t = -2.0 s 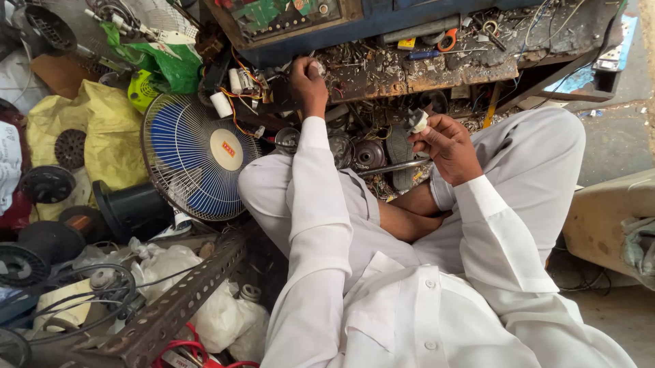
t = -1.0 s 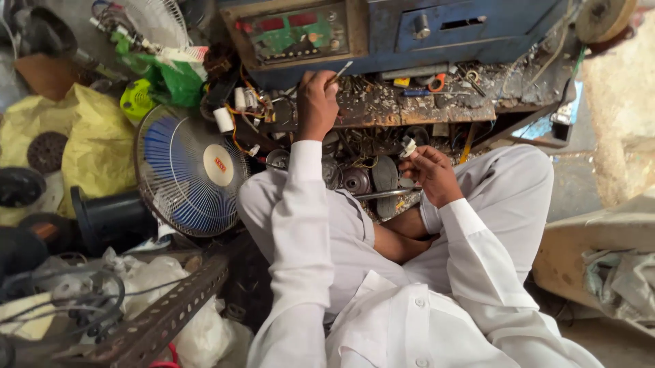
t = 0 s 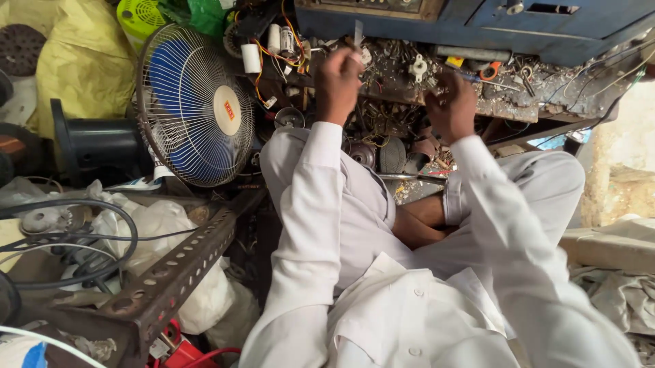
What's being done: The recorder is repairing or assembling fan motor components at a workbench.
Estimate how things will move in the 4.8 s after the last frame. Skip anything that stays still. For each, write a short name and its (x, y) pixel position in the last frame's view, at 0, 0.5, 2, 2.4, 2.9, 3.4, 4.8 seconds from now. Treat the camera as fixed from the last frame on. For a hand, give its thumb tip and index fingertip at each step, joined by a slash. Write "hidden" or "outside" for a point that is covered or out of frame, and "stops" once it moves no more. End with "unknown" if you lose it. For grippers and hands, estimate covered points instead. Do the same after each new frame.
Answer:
small yellow tester screwdriver: (357, 41) hidden (451, 133) (456, 134) stops
left hand: (363, 56)/(365, 57) (364, 76)/(365, 81) (447, 123)/(443, 118) (449, 123)/(433, 124) (445, 136)/(450, 125) (451, 129)/(443, 131) (451, 133)/(442, 135)
right hand: (429, 93)/(437, 76) (454, 137)/(443, 139) (447, 151)/(449, 132) (469, 147)/(468, 133) (480, 142)/(478, 136) (480, 144)/(478, 138) (476, 145)/(472, 133)

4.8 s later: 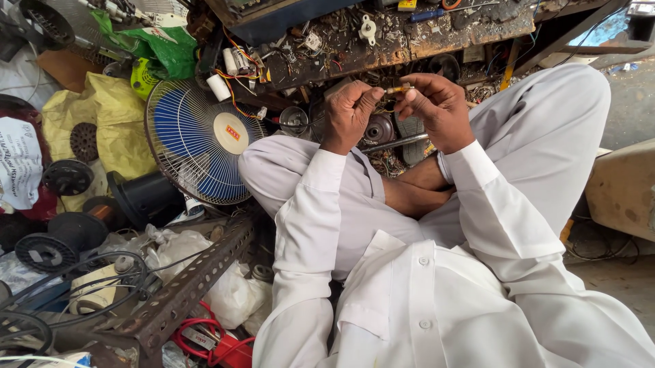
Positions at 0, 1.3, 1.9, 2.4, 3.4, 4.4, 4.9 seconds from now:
small yellow tester screwdriver: (392, 90) (384, 92) (343, 75) (325, 70) hidden hidden hidden
left hand: (380, 90)/(374, 95) (380, 94)/(384, 88) (340, 71)/(345, 65) (320, 71)/(319, 51) (397, 66)/(393, 51) unknown
right hand: (410, 93)/(405, 81) (403, 95)/(386, 98) (394, 97)/(391, 93) (437, 18)/outside (456, 51)/(459, 41) (469, 43)/(466, 37) (467, 41)/(469, 28)

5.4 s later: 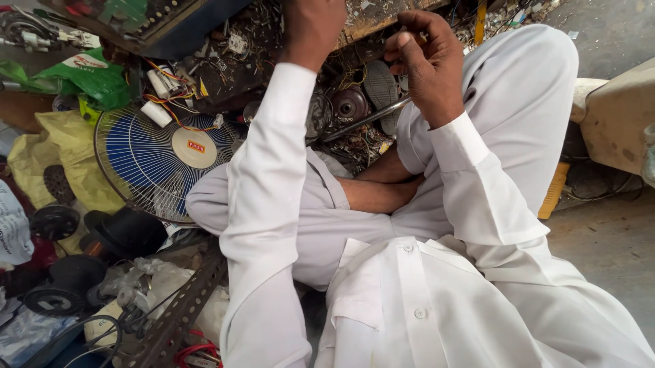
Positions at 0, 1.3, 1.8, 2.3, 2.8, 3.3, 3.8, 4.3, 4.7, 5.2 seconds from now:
white plastic rotary switch: (298, 18) (298, 18) (298, 18) (298, 18) (298, 18) (298, 18) (298, 18) (298, 18) (298, 18) outside
gray cylindrical tool with metal tip: hidden (304, 107) (294, 132) (377, 107) (397, 88) (419, 75) (413, 81) (408, 82) (403, 86) (404, 78)
small round gray tin: hidden hidden (295, 17) (295, 17) outside outside outside (258, 78) (254, 71) (247, 61)
right hand: (403, 35)/(403, 16) (367, 109)/(357, 80) (270, 175)/(269, 108) (333, 102)/(359, 102) (366, 84)/(387, 83) (378, 66)/(404, 80) (377, 70)/(401, 81) (373, 75)/(394, 88) (369, 77)/(394, 90) (371, 68)/(395, 82)

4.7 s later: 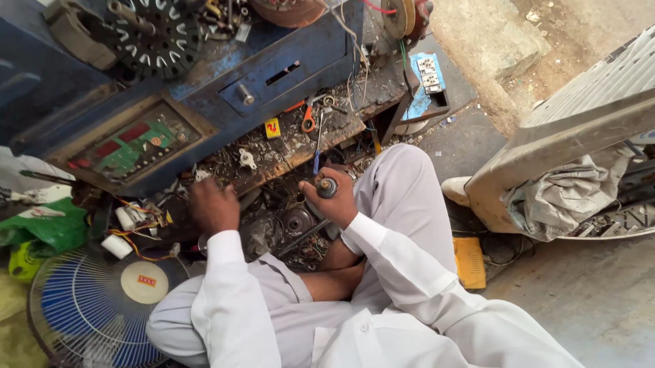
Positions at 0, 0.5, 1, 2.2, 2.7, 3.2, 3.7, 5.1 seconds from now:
white plastic rotary switch: (247, 158) (238, 140) hidden (212, 164) stops
gray cylindrical tool with metal tip: (326, 187) (325, 182) (325, 181) (309, 198) (317, 196) (340, 164) (372, 141) (318, 168)
blue-handled screwdriver: (316, 154) (316, 154) (316, 154) (316, 154) (316, 154) (316, 154) (316, 154) (295, 158)
left hand: (229, 189)/(209, 182) (261, 159)/(252, 139) (233, 159)/(220, 139) (306, 195)/(304, 184) (308, 199)/(303, 191) (136, 234)/(127, 227) (179, 208)/(175, 201) (301, 167)/(305, 166)
right hand: (301, 184)/(321, 191) (300, 178)/(320, 186) (300, 177)/(319, 184) (294, 205)/(298, 193) (297, 200)/(296, 187) (306, 162)/(328, 166) (340, 129)/(360, 138) (304, 169)/(308, 161)

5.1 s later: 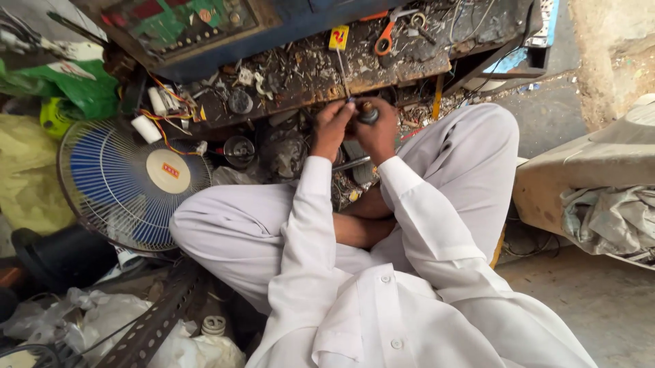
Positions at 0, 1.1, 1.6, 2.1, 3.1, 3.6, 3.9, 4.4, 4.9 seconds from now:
gray cylindrical tool with metal tip: (368, 113) (383, 105) (372, 103) (373, 99) (404, 98) (412, 92) (414, 91) (409, 86) (411, 75)
blue-handled screwdriver: (348, 94) (302, 47) stops
left hand: (350, 106)/(354, 106) (342, 152)/(339, 148) (349, 144)/(345, 135) (361, 148)/(364, 131) (339, 156)/(331, 144) (349, 153)/(341, 144) (345, 110)/(338, 87) (287, 137)/(274, 121) (298, 111)/(296, 103)
right hand: (353, 110)/(360, 101) (361, 98)/(369, 89) (348, 92)/(353, 96) (348, 89)/(358, 85) (378, 87)/(390, 92) (386, 79)/(397, 88) (387, 78)/(399, 85) (383, 75)/(396, 82) (383, 63)/(397, 73)

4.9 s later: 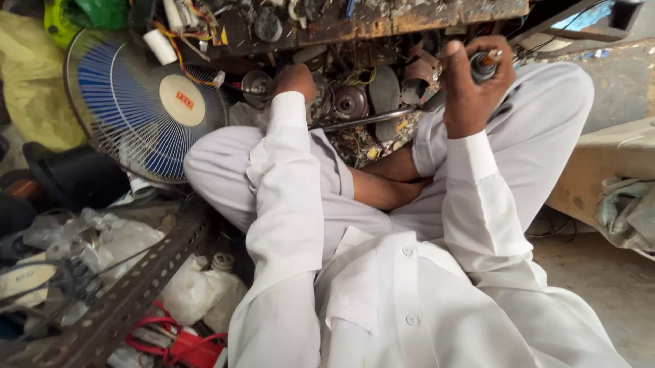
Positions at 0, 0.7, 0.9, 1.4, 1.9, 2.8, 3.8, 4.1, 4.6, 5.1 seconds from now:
gray cylindrical tool with metal tip: (484, 64) (477, 65) (475, 62) (463, 70) (419, 88) (384, 113) stops
left hand: (331, 79)/(329, 69) (363, 93)/(368, 85) (322, 105)/(321, 74) (230, 162)/(233, 125) (315, 125)/(309, 99) (380, 110)/(377, 102) (380, 108)/(379, 100) (380, 108)/(377, 100) (382, 112)/(380, 104) (381, 115)/(383, 107)
right hand: (454, 45)/(466, 58) (445, 46)/(460, 60) (447, 42)/(462, 53) (431, 52)/(446, 62) (392, 78)/(407, 80) (366, 114)/(377, 102) (364, 113)/(377, 105) stops

